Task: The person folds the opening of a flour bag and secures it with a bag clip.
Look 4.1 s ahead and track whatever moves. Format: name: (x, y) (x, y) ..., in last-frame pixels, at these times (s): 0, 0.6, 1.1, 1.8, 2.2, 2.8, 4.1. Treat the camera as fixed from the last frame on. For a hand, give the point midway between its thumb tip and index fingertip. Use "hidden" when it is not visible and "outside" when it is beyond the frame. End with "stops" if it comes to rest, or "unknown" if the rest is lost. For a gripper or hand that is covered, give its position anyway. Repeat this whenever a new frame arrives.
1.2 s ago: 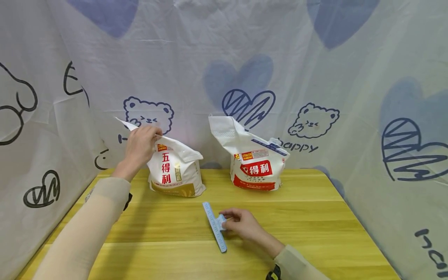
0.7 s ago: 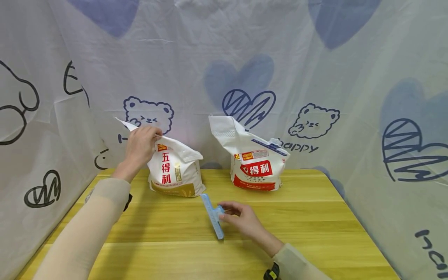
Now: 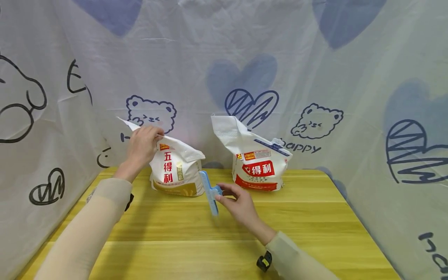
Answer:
light blue bag clip: (210, 192) (206, 168) (205, 151) (197, 138) (191, 137) (184, 138) hidden
right hand: (216, 187) (212, 165) (209, 149) (202, 136) (197, 135) (191, 139) unknown

